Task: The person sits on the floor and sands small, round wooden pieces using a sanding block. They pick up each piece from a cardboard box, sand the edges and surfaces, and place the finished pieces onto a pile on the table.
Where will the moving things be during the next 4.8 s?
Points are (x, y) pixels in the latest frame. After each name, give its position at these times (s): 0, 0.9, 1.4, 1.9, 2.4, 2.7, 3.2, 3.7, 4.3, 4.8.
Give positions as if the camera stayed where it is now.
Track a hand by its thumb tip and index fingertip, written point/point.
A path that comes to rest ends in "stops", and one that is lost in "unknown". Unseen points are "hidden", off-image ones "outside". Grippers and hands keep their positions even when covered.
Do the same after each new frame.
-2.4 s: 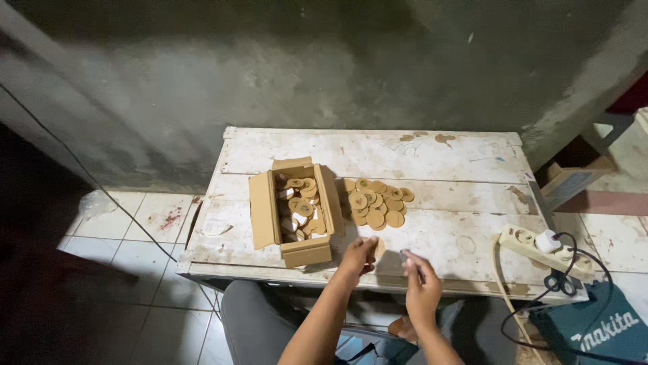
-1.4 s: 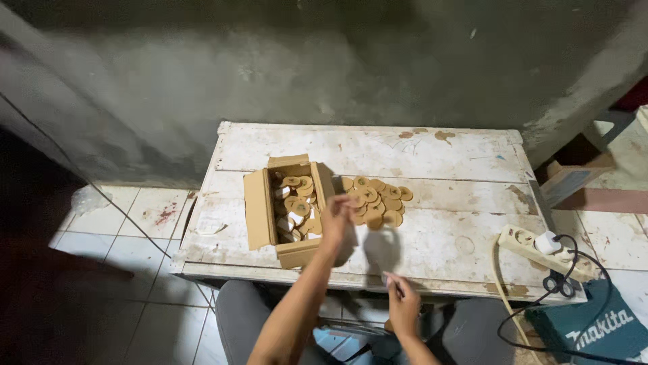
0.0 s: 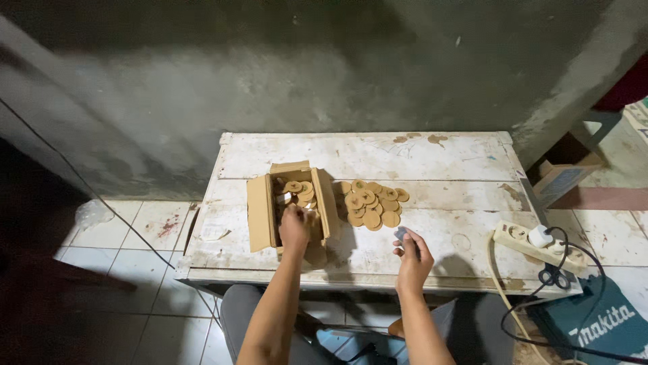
small grey sandpaper piece: (401, 234) (368, 225) (384, 223) (396, 217) (391, 219) (383, 221) (392, 217) (393, 214) (388, 215) (382, 216)
round wooden disc: (301, 211) (360, 228) (370, 230) (376, 230) (374, 229) (371, 230) (378, 229) (378, 223) (377, 226) hidden
left hand: (308, 214)/(305, 214) (355, 215)/(355, 231) (365, 215)/(366, 228) (379, 226)/(379, 224) (375, 229)/(388, 220) (375, 229)/(380, 240) (376, 224)/(386, 218) (377, 223)/(388, 205) (376, 223)/(386, 219) (372, 226)/(377, 238)
right hand: (406, 237)/(406, 230) (371, 239)/(366, 224) (384, 233)/(381, 220) (394, 234)/(393, 217) (385, 236)/(386, 218) (381, 241)/(377, 222) (392, 231)/(385, 211) (389, 225)/(386, 208) (386, 227)/(378, 209) (384, 237)/(374, 214)

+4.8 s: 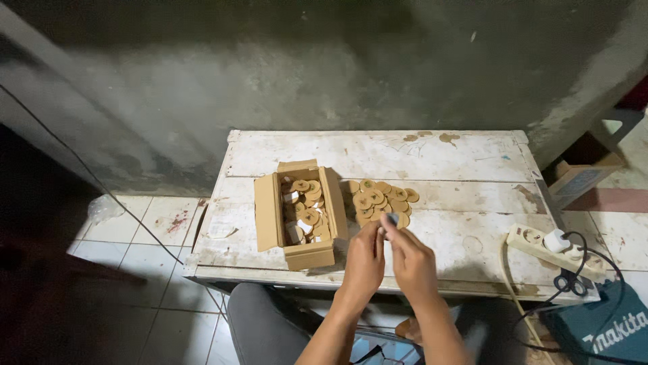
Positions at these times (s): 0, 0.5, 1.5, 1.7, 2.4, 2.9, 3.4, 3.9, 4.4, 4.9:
small grey sandpaper piece: (392, 219) (394, 222) (412, 230) (419, 227) (406, 239) (401, 229) (408, 238) (417, 245) (390, 249) (383, 263)
left hand: (381, 229)/(386, 241) (384, 226)/(392, 236) (375, 222)/(386, 225) (376, 220)/(384, 228) (383, 228)/(382, 225) (376, 230)/(379, 222) (380, 232)/(384, 227) (376, 231)/(380, 225) (374, 229)/(378, 223) (369, 228)/(373, 222)
right hand: (394, 240)/(383, 217) (394, 242)/(387, 219) (411, 236)/(416, 222) (419, 231)/(424, 227) (406, 243)/(401, 232) (397, 252)/(391, 239) (389, 259)/(392, 250) (423, 241)/(450, 230) (401, 255)/(394, 233) (399, 258)/(379, 248)

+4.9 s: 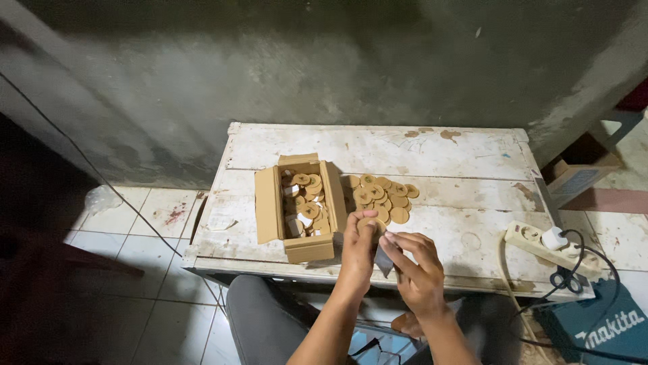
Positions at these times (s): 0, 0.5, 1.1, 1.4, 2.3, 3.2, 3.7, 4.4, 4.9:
small grey sandpaper piece: (385, 255) (379, 243) (394, 234) (386, 244) (392, 239) stops
right hand: (401, 252)/(382, 241) (385, 260)/(372, 246) (392, 246)/(388, 234) (388, 256)/(379, 241) stops

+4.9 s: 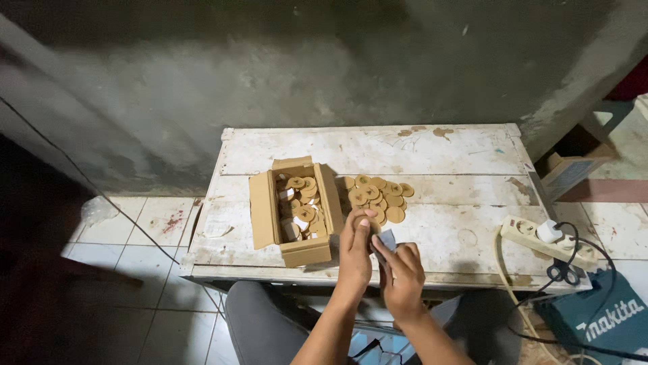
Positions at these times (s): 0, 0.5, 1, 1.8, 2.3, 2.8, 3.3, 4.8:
small grey sandpaper piece: (386, 241) (394, 234) (390, 243) (388, 248) (393, 232) (383, 235) (378, 233) (398, 224)
right hand: (381, 254)/(377, 238) (384, 244)/(384, 229) (384, 256)/(381, 242) (386, 259)/(377, 244) (384, 243)/(381, 228) (381, 247)/(374, 233) (379, 245)/(370, 236) (391, 228)/(385, 223)

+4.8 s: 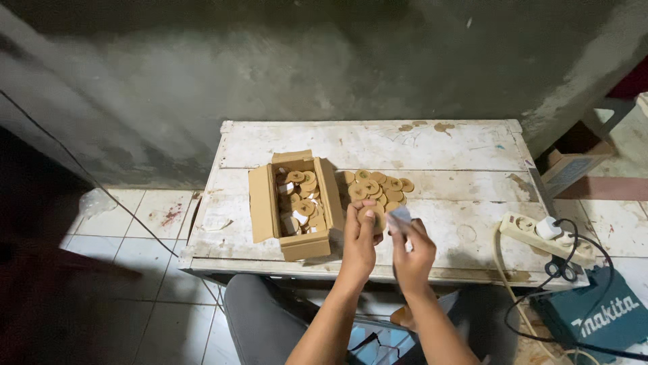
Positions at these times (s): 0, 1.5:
left hand: (367, 213)/(374, 204) (374, 219)/(368, 239)
right hand: (392, 222)/(386, 217) (389, 227)/(394, 229)

